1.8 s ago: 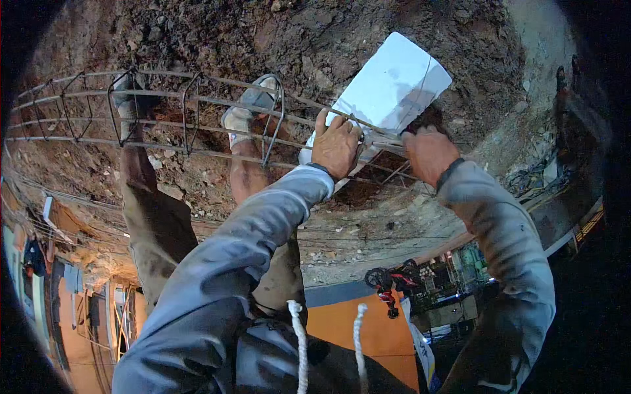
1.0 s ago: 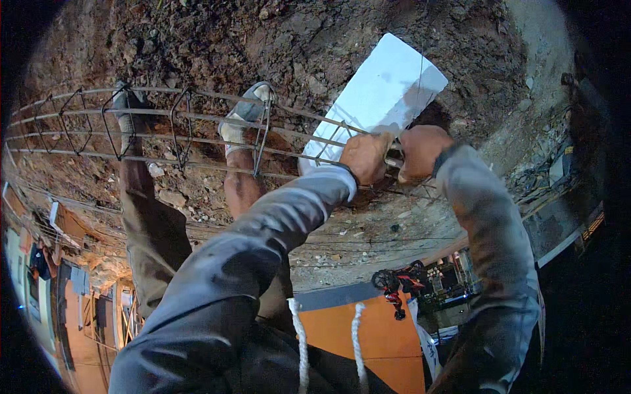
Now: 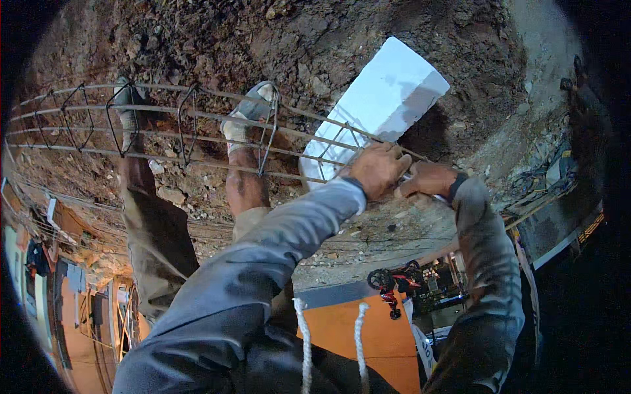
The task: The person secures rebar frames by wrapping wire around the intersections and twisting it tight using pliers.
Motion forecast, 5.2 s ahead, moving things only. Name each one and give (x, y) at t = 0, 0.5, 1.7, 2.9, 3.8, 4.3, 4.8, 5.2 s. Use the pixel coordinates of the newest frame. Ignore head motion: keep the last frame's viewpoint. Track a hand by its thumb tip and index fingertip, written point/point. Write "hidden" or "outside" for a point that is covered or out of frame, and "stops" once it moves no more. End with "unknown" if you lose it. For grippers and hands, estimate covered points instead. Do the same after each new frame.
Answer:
metal tying pliers: (404, 176) (412, 151) (423, 171) (281, 180) (337, 161) stops
thin tie wire: hidden hidden hidden (264, 212) (257, 177) (261, 109) (269, 134) (271, 122)
left hand: (396, 173)/(403, 158) (398, 162)/(401, 137) (406, 178)/(400, 173) (283, 198)/(283, 174) (271, 169)/(268, 167) (261, 95)/(252, 99) (268, 145)/(269, 133) (266, 137)/(265, 113)
right hand: (399, 199)/(415, 195) (434, 149)/(430, 131) (427, 180)/(440, 177) (268, 196)/(267, 183) (252, 196)/(262, 178) (264, 131)/(260, 129) (266, 144)/(275, 132) (272, 128)/(284, 129)

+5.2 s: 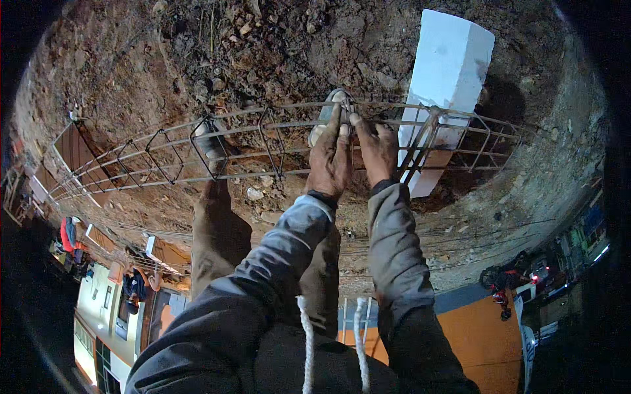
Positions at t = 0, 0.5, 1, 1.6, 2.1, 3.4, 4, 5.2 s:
metal tying pliers: (421, 141) (421, 141) (421, 141) (421, 141) (421, 141) (421, 141) (421, 159) (371, 170)
thin tie wire: (348, 118) (345, 132) (351, 143) (348, 123) (354, 120) (359, 118) (362, 118) (357, 119)
left hand: (346, 130)/(340, 110) (334, 135)/(337, 135) (347, 144)/(349, 137) (337, 114)/(347, 115) (348, 116)/(352, 116) (356, 123)/(358, 125) (362, 123)/(358, 126) (359, 117)/(361, 125)
right hand: (351, 123)/(365, 124) (349, 123)/(361, 126) (352, 120)/(365, 129) (351, 120)/(362, 129) (359, 110)/(363, 131) (384, 150)/(381, 156) (415, 187)/(420, 167) (384, 180)/(376, 203)

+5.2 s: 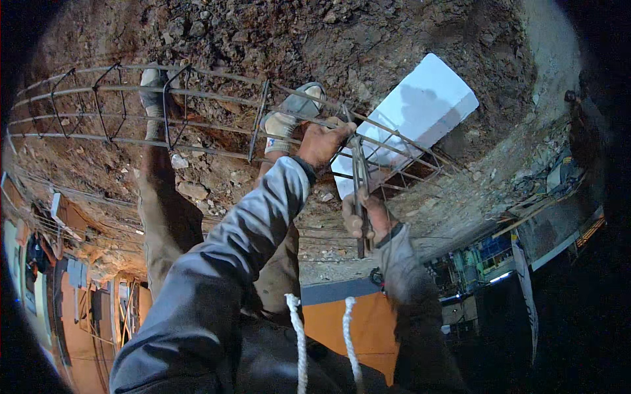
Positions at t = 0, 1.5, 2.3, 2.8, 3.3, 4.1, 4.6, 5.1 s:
metal tying pliers: (361, 185) (394, 184) (389, 176) (407, 156) (403, 150) (404, 154) (376, 185) (303, 211)
left hand: (354, 129)/(350, 135) (378, 142)/(397, 154) (382, 143)/(401, 145) (381, 128)/(395, 144) (384, 123)/(403, 130) (384, 128)/(400, 143) (369, 148)/(367, 151) (313, 171)/(308, 159)
right hand: (365, 195)/(348, 211) (400, 212)/(394, 216) (395, 209)/(397, 211) (430, 186)/(445, 158) (435, 167)/(445, 160) (426, 187)/(437, 161) (369, 212)/(373, 224) (286, 209)/(287, 180)

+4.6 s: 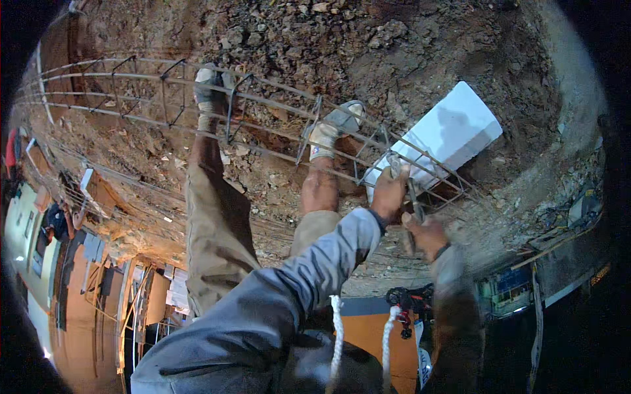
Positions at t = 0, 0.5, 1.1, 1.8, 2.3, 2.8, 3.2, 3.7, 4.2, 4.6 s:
metal tying pliers: (408, 195) (347, 200) (326, 188) (391, 181) stops
thin tie wire: hidden hidden (279, 184) (310, 165) (310, 99) (319, 117) (325, 118) (320, 118) (329, 130) (329, 127)
left hand: (405, 166)/(403, 169) (358, 179)/(353, 169) (270, 164)/(274, 169) (318, 151)/(316, 147) (321, 85)/(314, 88) (320, 126)/(312, 112) (325, 122)/(314, 108) (314, 108)/(311, 114) (324, 117)/(324, 107) (324, 135)/(324, 109)
right hand: (399, 222)/(400, 234) (327, 211)/(331, 186) (352, 185)/(339, 168) (299, 181)/(302, 169) (320, 120)/(314, 111) (314, 115)/(312, 108) (327, 118)/(323, 115) (322, 128)/(319, 126) (319, 139)/(324, 135) (337, 147)/(341, 143)

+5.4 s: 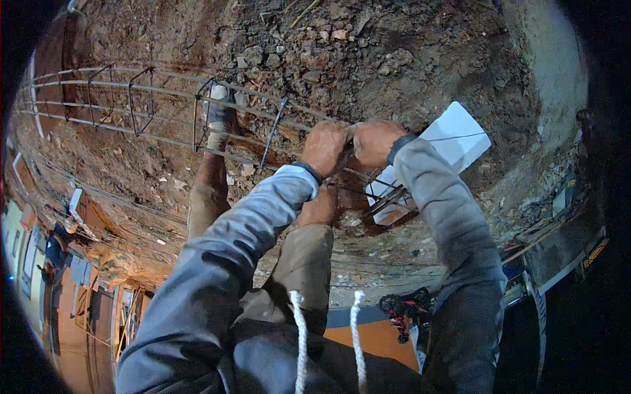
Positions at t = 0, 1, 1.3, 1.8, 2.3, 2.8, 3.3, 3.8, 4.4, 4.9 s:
metal tying pliers: (388, 199) (405, 194) (421, 180) (393, 139) (391, 136) (392, 162) (406, 166) (415, 153) (412, 138) (417, 137)
thin tie wire: (444, 139) (355, 146) (337, 154) (358, 146) (360, 146) hidden hidden hidden hidden hidden
left hand: (347, 146)/(350, 130) (353, 147)/(346, 128) (338, 165)/(330, 151) (357, 151)/(354, 150) (359, 151)/(355, 145) (367, 146)/(366, 121) (390, 161)/(399, 142) (412, 158)/(420, 139) (419, 140)/(416, 125) (421, 146)/(414, 141)
right hand: (365, 150)/(368, 147) (390, 195)/(401, 195) (412, 200)/(419, 190) (432, 143)/(408, 119) (424, 125)/(420, 109) (410, 181)/(435, 175) (412, 185)/(428, 185) (435, 161)/(443, 149) (442, 131)/(442, 125) (437, 136)/(443, 134)

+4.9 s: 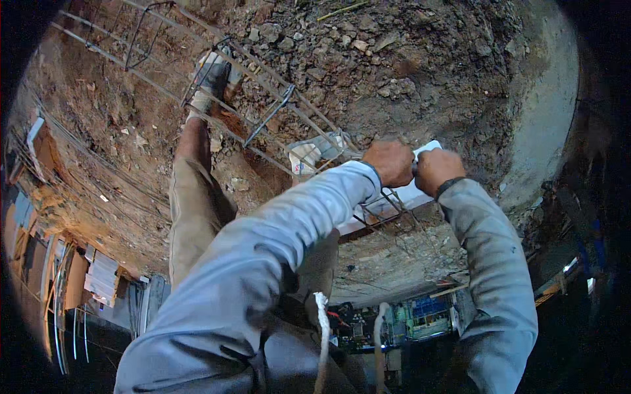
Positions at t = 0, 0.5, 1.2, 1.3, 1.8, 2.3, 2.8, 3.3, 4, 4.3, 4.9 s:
metal tying pliers: (410, 164) (414, 174) (409, 179) (403, 177) (350, 205) (343, 199) (423, 266) hidden hidden hidden hidden
thin tie wire: hidden hidden hidden hidden (330, 197) (330, 254) (378, 310) hidden hidden hidden hidden
left hand: (406, 173)/(399, 166) (412, 178)/(414, 162) (399, 182)/(410, 167) (394, 183)/(403, 171) (337, 183)/(333, 162) (344, 192)/(345, 196) (374, 317)/(382, 303) (68, 259)/(66, 242) (56, 278)/(50, 277) (73, 266)/(71, 263) (85, 228)/(89, 221)
right hand: (424, 169)/(429, 168) (420, 200)/(429, 198) (408, 203)/(424, 196) (405, 201)/(419, 192) (349, 216)/(336, 225) (346, 223)/(342, 213) (406, 287)/(401, 267) (339, 268)/(343, 265) (321, 232)/(337, 219) (305, 205)/(327, 184) (121, 111)/(174, 72)

